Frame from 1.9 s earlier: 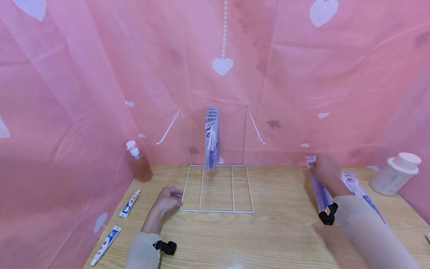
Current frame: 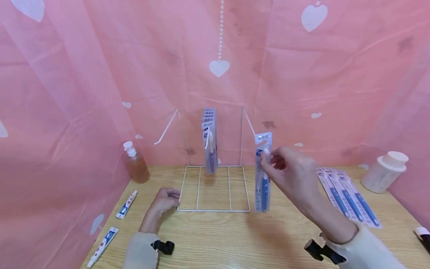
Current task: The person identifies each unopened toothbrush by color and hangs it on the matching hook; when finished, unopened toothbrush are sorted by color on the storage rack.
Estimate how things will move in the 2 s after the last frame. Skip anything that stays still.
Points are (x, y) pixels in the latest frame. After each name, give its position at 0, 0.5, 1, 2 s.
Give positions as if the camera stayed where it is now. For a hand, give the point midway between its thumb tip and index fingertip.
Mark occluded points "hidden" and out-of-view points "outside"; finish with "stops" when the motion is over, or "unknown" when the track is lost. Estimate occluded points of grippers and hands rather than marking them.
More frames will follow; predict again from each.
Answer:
packaged blue toothbrush: (263, 173) (255, 167) (248, 154) hidden
right hand: (273, 159) (266, 154) (260, 143) unknown

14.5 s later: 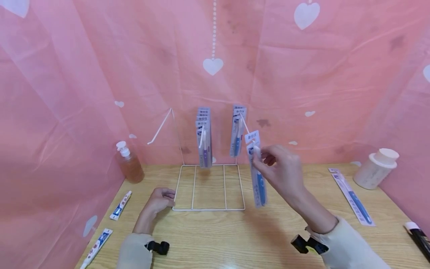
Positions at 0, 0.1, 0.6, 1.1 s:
packaged blue toothbrush: (257, 170) (255, 168) (245, 155) (239, 142)
right hand: (264, 155) (263, 154) (256, 145) (250, 133)

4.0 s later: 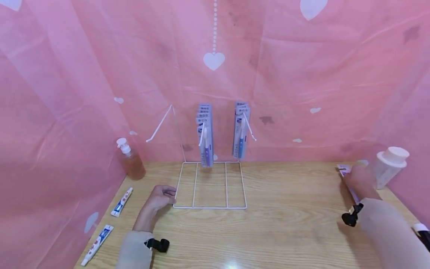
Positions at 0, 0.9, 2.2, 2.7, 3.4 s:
packaged blue toothbrush: (351, 188) (333, 160) (261, 174) (255, 165) (239, 143)
right hand: (359, 178) (340, 140) (268, 157) (262, 149) (253, 133)

